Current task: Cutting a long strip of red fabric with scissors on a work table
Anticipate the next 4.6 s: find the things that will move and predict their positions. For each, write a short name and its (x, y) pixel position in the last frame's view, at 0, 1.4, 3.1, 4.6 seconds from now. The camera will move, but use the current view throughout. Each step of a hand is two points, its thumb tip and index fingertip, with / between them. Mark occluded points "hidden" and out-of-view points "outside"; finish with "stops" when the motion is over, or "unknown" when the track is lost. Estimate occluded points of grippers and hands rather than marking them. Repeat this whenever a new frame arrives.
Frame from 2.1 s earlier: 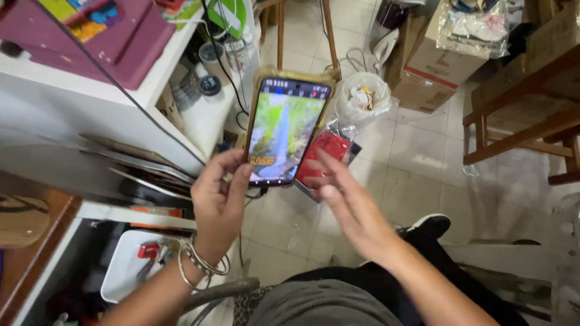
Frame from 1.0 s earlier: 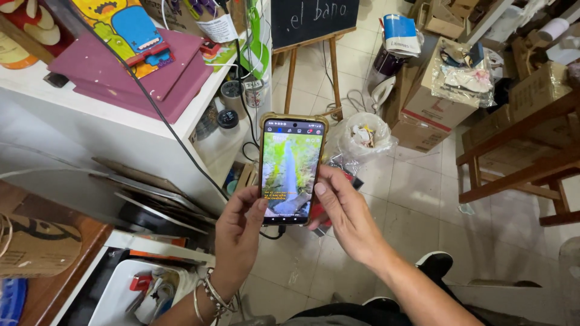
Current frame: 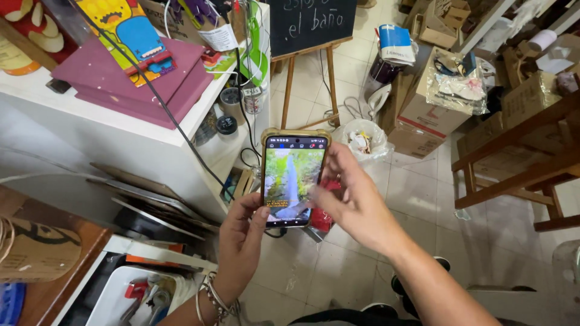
smartphone in a yellowish case: (293, 179) (325, 157) (464, 273) (476, 283)
left hand: (264, 211)/(265, 199) (289, 223)/(262, 178) unknown
right hand: (310, 189)/(311, 147) (366, 158)/(347, 164) (498, 285)/(477, 271) (477, 325)/(498, 289)

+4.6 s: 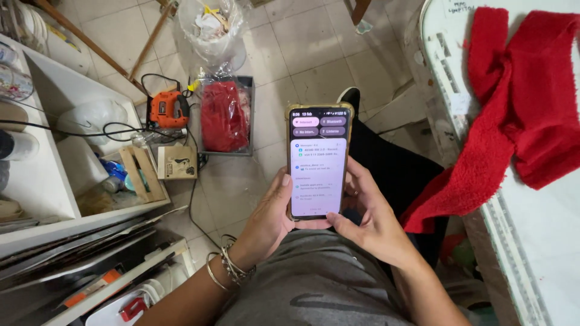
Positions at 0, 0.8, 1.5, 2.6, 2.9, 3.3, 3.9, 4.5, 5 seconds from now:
smartphone in a yellowish case: (318, 163) (323, 171) (321, 174) (315, 168) (309, 162) (298, 148) (300, 151) (312, 156) (314, 158)
left hand: (290, 176)/(311, 169) (291, 184)/(311, 169) (289, 185)/(311, 171) (279, 181)/(307, 171) (274, 176)/(300, 165) (269, 162)/(292, 149) (267, 166)/(293, 154) (277, 171)/(301, 159) (279, 173)/(305, 159)
right hand: (328, 214)/(341, 154) (354, 168)/(345, 164) (337, 188)/(336, 151) (321, 212)/(326, 149) (318, 205)/(321, 139) (318, 168)/(315, 132) (312, 186)/(313, 145) (320, 176)/(324, 164) (340, 161)/(330, 167)

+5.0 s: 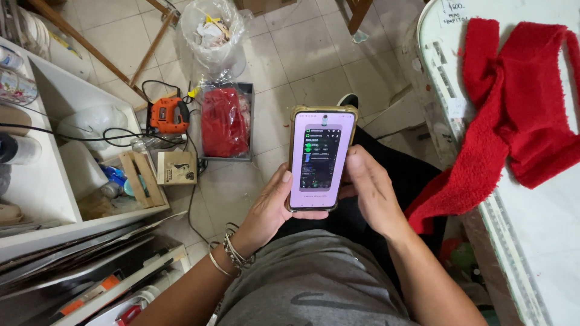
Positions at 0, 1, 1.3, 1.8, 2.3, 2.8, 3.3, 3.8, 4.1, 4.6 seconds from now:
smartphone in a yellowish case: (320, 159) (320, 165) (323, 167) (316, 157) (331, 171) (316, 155) (318, 154) (319, 154) (311, 151) (208, 141)
left hand: (287, 174)/(310, 160) (289, 175)/(313, 165) (291, 177)/(315, 170) (284, 171)/(308, 161) (294, 182)/(317, 173) (284, 167)/(308, 156) (286, 168)/(310, 157) (287, 166)/(311, 157) (279, 164)/(301, 153) (178, 169)/(201, 144)
right hand: (345, 161)/(335, 168) (356, 139)/(346, 142) (347, 137)/(349, 140) (339, 184)/(331, 149) (360, 137)/(350, 160) (333, 197)/(332, 144) (339, 206)/(335, 147) (339, 207)/(336, 147) (336, 207)/(334, 146) (283, 188)/(275, 147)

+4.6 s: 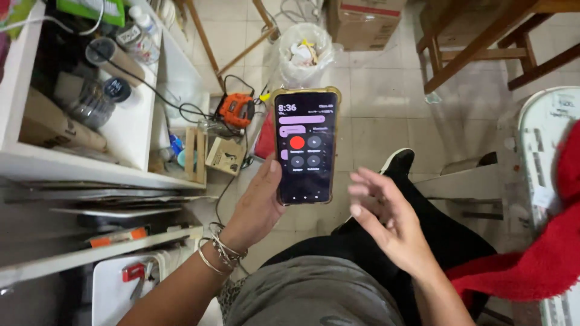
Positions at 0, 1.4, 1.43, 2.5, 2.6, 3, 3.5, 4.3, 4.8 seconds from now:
smartphone in a yellowish case: (306, 146) (337, 175) (336, 175) (130, 134) (106, 141) (311, 138) (542, 108) outside outside
long red fleece fabric strip: (548, 249) (548, 249) (548, 249) (548, 249) (548, 249) (548, 249) (548, 249) outside outside
left hand: (276, 160)/(298, 146) (304, 189)/(325, 172) (303, 188)/(324, 171) (94, 151)/(125, 146) (72, 163)/(96, 158) (292, 131)/(304, 141) (554, 84)/(542, 93) outside outside
right hand: (357, 211)/(361, 172) (332, 196)/(347, 170) (334, 196)/(347, 167) (348, 199)/(338, 179) (341, 202)/(332, 181) (359, 247)/(365, 218) outside outside outside

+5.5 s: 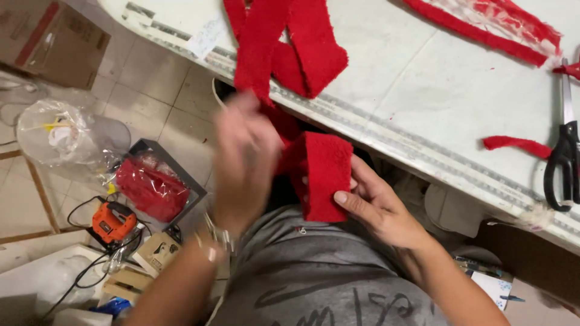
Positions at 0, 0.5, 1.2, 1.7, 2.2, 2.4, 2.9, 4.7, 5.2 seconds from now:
long red fleece fabric strip: (290, 122) (452, 113) (394, 114) (331, 115) (331, 102) (296, 117) (295, 127) outside outside
left hand: (266, 126)/(265, 115) (385, 305)/(405, 281) (311, 252)/(315, 205) (250, 117)/(248, 102) (249, 82)/(215, 39) (205, 165)/(200, 135) (251, 194)/(243, 199) outside outside
right hand: (336, 194)/(326, 150) (473, 181)/(486, 66) (515, 51)/(517, 23) (357, 222)/(348, 204) (353, 175)/(354, 141) (320, 175)/(324, 135) (319, 103)/(317, 82) (213, 176)/(200, 159) outside

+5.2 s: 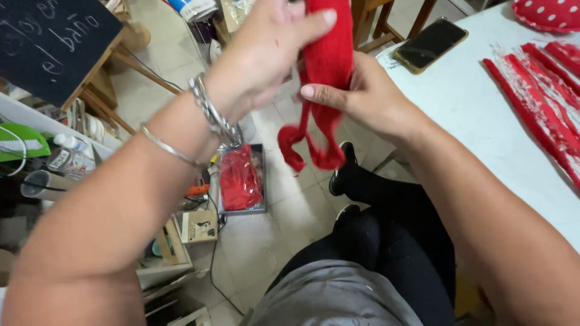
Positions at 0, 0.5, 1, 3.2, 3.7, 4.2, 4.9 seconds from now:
long red fleece fabric strip: (326, 72) (306, 102) (301, 131) (327, 92) (327, 110) (339, 122) (433, 106)
left hand: (332, 18)/(334, 1) (202, 20)/(211, 19) (127, 144)/(137, 142) (329, 102)/(366, 79) unknown
right hand: (304, 95)/(304, 84) (307, 181)/(304, 169) (321, 227)/(319, 217) (389, 182)/(393, 124) (354, 204)/(348, 200) (356, 236)/(346, 222) (410, 250)/(407, 235)

